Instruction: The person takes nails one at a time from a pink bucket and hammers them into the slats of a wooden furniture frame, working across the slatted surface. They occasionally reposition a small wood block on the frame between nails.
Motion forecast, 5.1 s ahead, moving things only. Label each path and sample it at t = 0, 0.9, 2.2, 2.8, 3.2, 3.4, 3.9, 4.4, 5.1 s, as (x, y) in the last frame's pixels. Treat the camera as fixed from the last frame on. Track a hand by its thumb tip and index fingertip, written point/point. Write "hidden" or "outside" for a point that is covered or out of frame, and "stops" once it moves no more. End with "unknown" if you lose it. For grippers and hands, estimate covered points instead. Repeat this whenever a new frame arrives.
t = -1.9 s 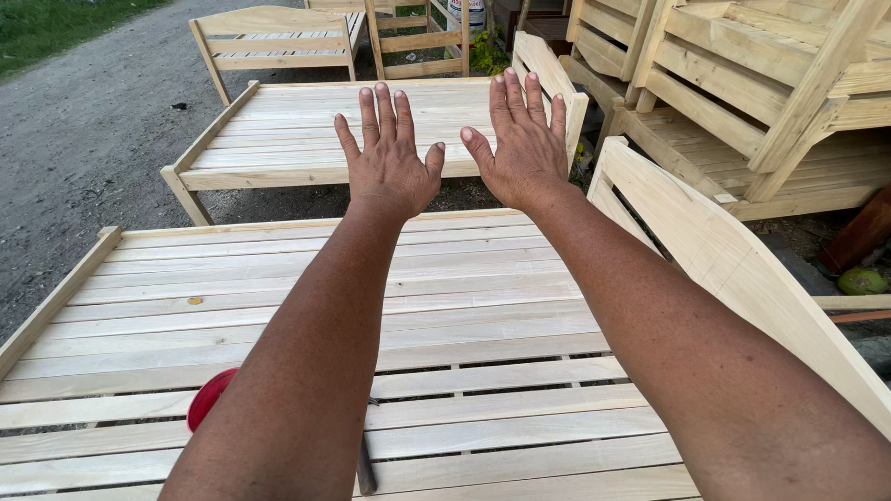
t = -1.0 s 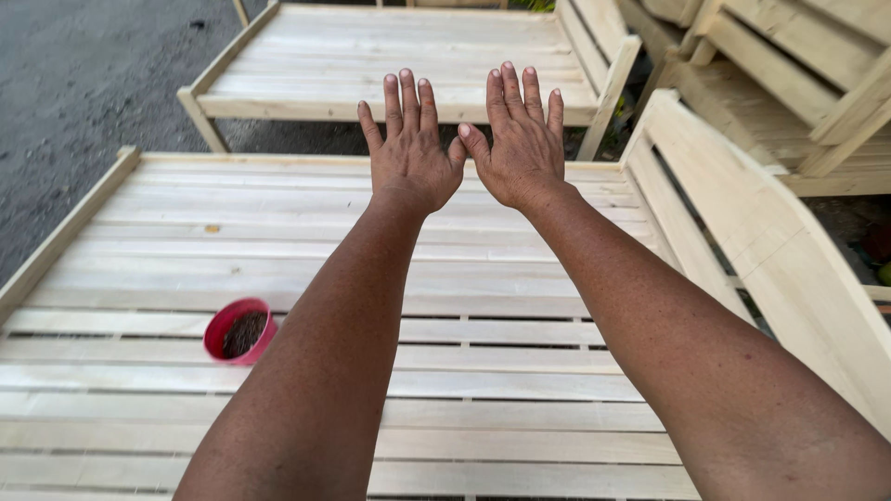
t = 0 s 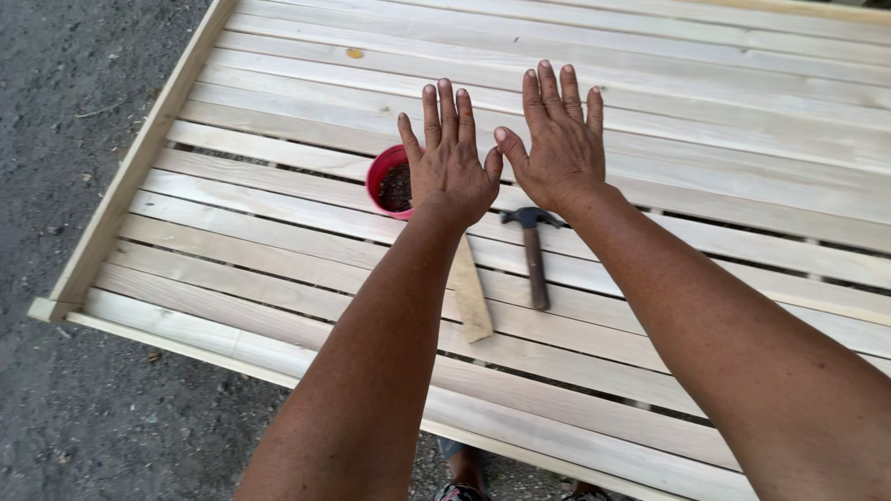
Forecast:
pink bucket of nails: (393, 182) (393, 182) (409, 238) (409, 292) (417, 303) stops
claw hammer: (533, 253) (533, 253) (522, 277) (505, 316) (503, 356) (497, 361) (485, 388) (506, 400) (493, 387)
small wood block: (471, 289) (471, 289) (471, 289) (480, 268) (494, 277) stops
left hand: (500, 144)/(462, 84) (447, 221)/(420, 179) (436, 282)/(437, 268) (440, 323)/(444, 306) (455, 328)/(448, 313) (434, 328)/(424, 302) (429, 369)/(411, 340) (424, 365)/(409, 334) (413, 367)/(413, 330)
right hand: (479, 116)/(516, 45) (486, 208)/(512, 161) (496, 297)/(513, 290) (501, 360)/(516, 352) (496, 399)/(512, 389) (484, 401)/(504, 396) (480, 434)/(498, 431) (501, 437)/(512, 440) (493, 433)/(505, 436)

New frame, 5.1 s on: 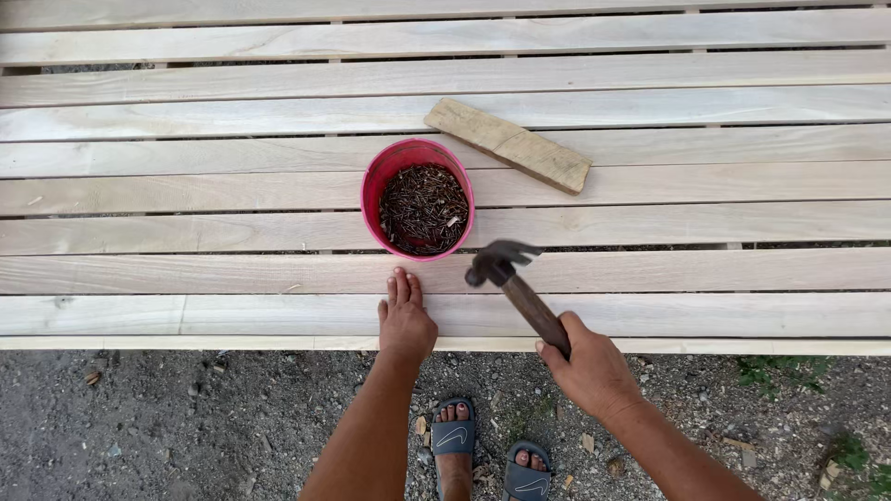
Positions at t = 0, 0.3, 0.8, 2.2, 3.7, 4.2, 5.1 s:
claw hammer: (526, 298) (521, 323) (541, 303) (542, 297) (572, 347) (564, 357) (572, 354)
small metal nail: hidden hidden hidden (430, 218) (524, 314) stops
left hand: (423, 301)/(410, 260) (424, 303)/(411, 263) (428, 214)/(430, 181) (428, 218)/(431, 213) (520, 310)/(522, 305) stops
right hand: (542, 348)/(557, 347) (545, 362)/(558, 355) (554, 341)/(570, 337) (554, 337)/(570, 336) (575, 391)/(585, 387) (561, 405)/(578, 405) (567, 397)/(582, 400)

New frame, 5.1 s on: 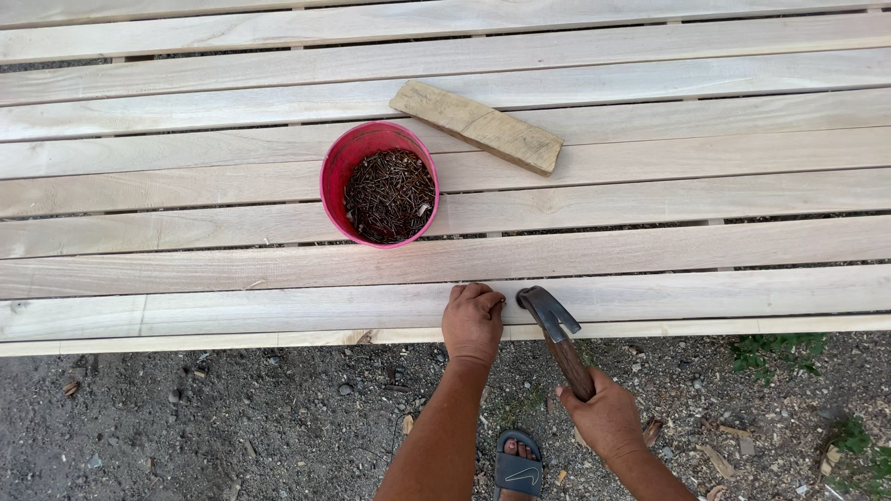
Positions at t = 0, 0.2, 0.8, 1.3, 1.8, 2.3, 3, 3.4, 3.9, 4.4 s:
claw hammer: (561, 345) (563, 345) (553, 341) (559, 328) (574, 346) (549, 344) (555, 312) (551, 318) (548, 314) (546, 313)
left hand: (500, 302)/(502, 299) (500, 302)/(502, 298) (500, 303)/(501, 298) (484, 299)/(488, 297) (477, 298)/(480, 298) (481, 304)/(484, 302) (434, 214)/(404, 176) (423, 227)/(421, 215) (405, 196)/(407, 194) (400, 199)/(402, 198)
right hand: (557, 390)/(573, 393) (559, 390)/(575, 390) (552, 388)/(564, 386) (550, 378)/(564, 384) (548, 383)/(558, 386) (540, 399)/(547, 403) (547, 365)/(558, 368) (551, 365)/(564, 357) stops

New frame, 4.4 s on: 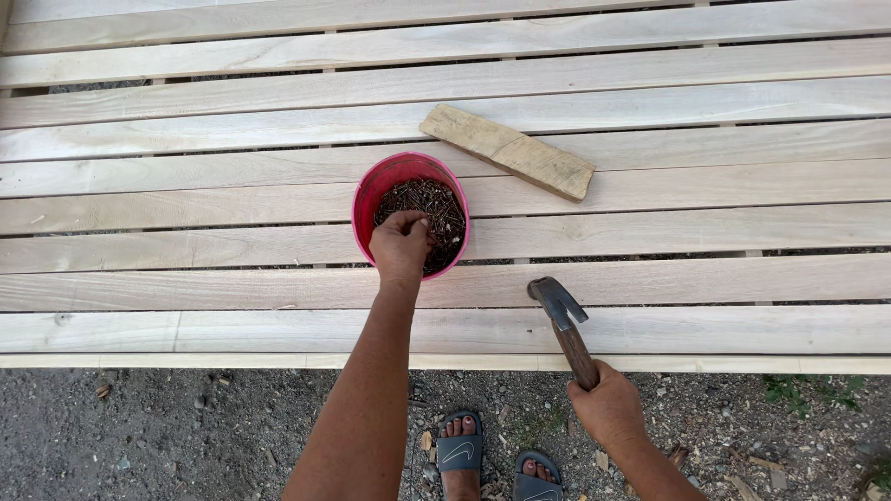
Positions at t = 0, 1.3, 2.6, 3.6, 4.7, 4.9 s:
claw hammer: (568, 333) (571, 334) (568, 334) (570, 327) (581, 329) (589, 332)
small metal nail: hidden (440, 228) (439, 229) (434, 232) (443, 230) (526, 268)
left hand: (424, 216)/(426, 214) (436, 223)/(440, 218) (434, 239)/(441, 217) (432, 234)/(436, 228) (441, 225)/(443, 219) (520, 263)/(523, 259)
right hand: (568, 383)/(583, 374) (570, 383)/(585, 376) (568, 385)/(583, 374) (567, 377)/(586, 378) (573, 381)/(592, 384) (578, 384)/(594, 392)

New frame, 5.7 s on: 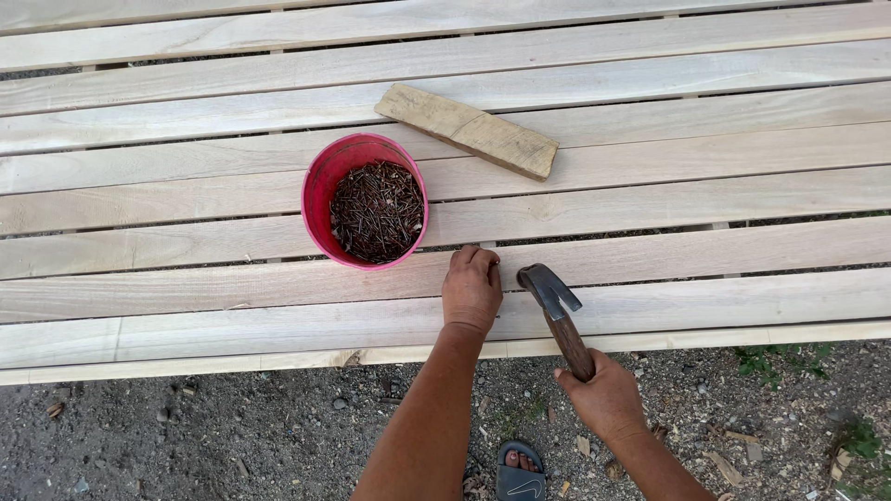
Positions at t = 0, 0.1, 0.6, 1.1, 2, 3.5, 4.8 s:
claw hammer: (560, 321) (560, 320) (544, 308) (543, 305) (561, 308) (559, 268) (553, 282)
small metal nail: hidden hidden hidden hidden hidden (411, 201) (489, 223)
left hand: (493, 265)/(494, 261) (495, 267)/(495, 263) (494, 268)/(496, 262) (476, 273)/(481, 271) (420, 233)/(412, 208) (409, 198)/(410, 194) (492, 232)/(491, 230)
right hand: (554, 372)/(572, 378) (552, 373)/(571, 379) (536, 357)/(556, 364) (537, 361)/(553, 362) (545, 353)/(560, 362) (553, 322)/(573, 320) (548, 336)/(569, 343)

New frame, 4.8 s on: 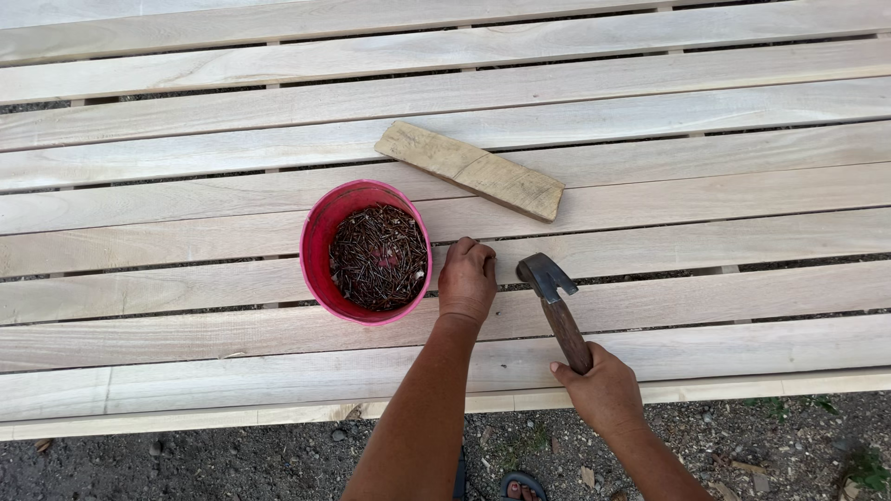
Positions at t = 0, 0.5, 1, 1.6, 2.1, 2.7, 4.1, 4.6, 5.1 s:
pink bucket of nails: (366, 253) (366, 253) (366, 253) (366, 253) (366, 253) (356, 185) (349, 188) stops
claw hammer: (555, 310) (545, 296) (542, 294) (555, 283) (546, 289) (566, 257) (579, 252) (571, 257) (571, 257)
left hand: (493, 259)/(492, 257) (494, 259)/(495, 257) (477, 270)/(479, 266) (478, 272)/(481, 267) (498, 292)/(495, 243) (420, 214)/(415, 166) (401, 213)/(386, 176) (381, 196)/(378, 192) (375, 190)/(377, 183)
right hand: (551, 366)/(572, 372) (538, 351)/(557, 351) (536, 351)/(553, 351) (534, 336)/(551, 348) (534, 349)/(549, 350) (549, 306)/(565, 311) (561, 295)/(573, 304) (553, 301)/(565, 311) (555, 302)/(568, 305)

